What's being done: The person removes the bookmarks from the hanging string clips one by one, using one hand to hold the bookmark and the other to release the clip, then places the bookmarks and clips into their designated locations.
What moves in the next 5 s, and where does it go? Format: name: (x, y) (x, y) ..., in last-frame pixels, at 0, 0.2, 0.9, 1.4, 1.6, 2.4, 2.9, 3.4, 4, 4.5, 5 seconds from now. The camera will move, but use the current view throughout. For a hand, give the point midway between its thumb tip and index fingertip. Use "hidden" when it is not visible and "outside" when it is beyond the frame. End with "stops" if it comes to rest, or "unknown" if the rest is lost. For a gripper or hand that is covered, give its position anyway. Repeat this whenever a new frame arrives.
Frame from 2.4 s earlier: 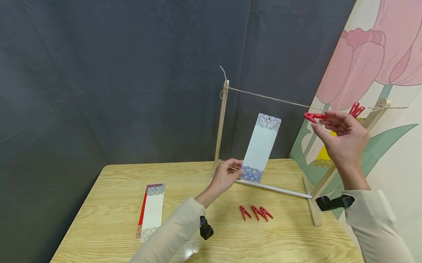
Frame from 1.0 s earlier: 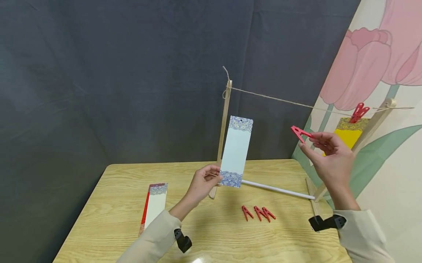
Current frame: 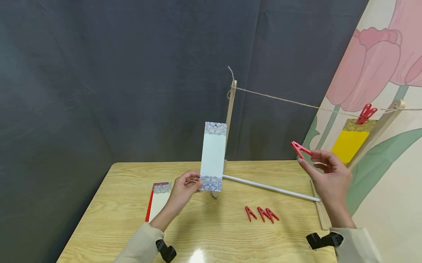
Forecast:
light blue bookmark with patterned ends: (213, 156) (210, 157) (192, 164) (182, 171) (177, 174) (163, 185) (160, 194) (160, 198) (160, 201) (159, 203) (159, 205)
red clothespin: (300, 149) (299, 152) (289, 167) (288, 174) (287, 176) (282, 184) (279, 189) (276, 193) (272, 200) (271, 205) (271, 208)
left hand: (207, 180) (204, 180) (188, 187) (177, 194) (173, 196) (160, 205) (156, 212) (155, 215) (155, 217) (154, 219) (152, 221)
right hand: (312, 157) (310, 160) (301, 173) (297, 182) (296, 184) (290, 191) (287, 196) (284, 201) (279, 207) (277, 212) (278, 215)

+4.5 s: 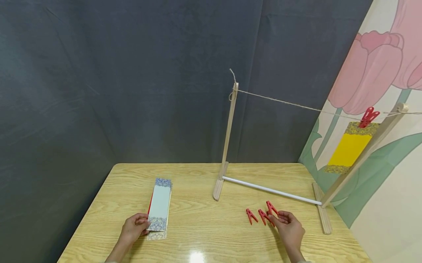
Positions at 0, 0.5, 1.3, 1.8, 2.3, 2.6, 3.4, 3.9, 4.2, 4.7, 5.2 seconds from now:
left hand: (154, 221) (153, 223) (151, 226) (152, 226) (151, 226) (151, 224) (159, 209) (168, 197) (173, 191) (182, 180) (193, 174)
right hand: (278, 215) (280, 218) (279, 219) (280, 219) (281, 218) (283, 215) (289, 208) (294, 200) (297, 196) (304, 185) (315, 175)

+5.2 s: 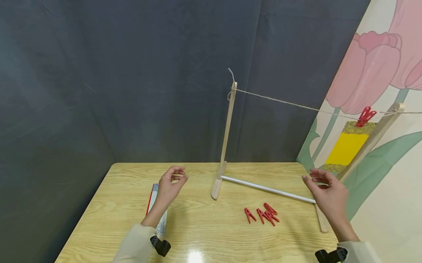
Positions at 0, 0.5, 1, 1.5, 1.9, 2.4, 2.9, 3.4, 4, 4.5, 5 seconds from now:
yellow bookmark with patterned ends: (347, 148) (347, 148) (347, 148) (347, 148) (347, 148) (347, 148) (347, 148) (347, 148) (340, 145) (336, 145) (330, 145)
red clothespin: (365, 116) (365, 116) (365, 116) (365, 116) (365, 116) (365, 116) (365, 116) (366, 116) (364, 114) (356, 114) (348, 115)
left hand: (191, 173) (201, 169) (212, 166) (220, 163) (226, 160) (236, 159) (245, 162) (252, 163) (258, 160) (268, 161) (274, 162)
right hand: (312, 175) (322, 165) (338, 149) (360, 131) (375, 120) (381, 116) (376, 117) (374, 117) (368, 116) (361, 116) (352, 117)

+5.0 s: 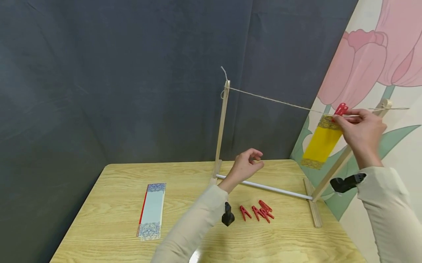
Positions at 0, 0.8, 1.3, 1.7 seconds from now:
yellow bookmark with patterned ends: (322, 142) (316, 143) stops
red clothespin: (340, 112) (330, 113) stops
left hand: (268, 160) (276, 160) (282, 159) (284, 157)
right hand: (343, 114) (339, 110) (338, 104) (334, 106)

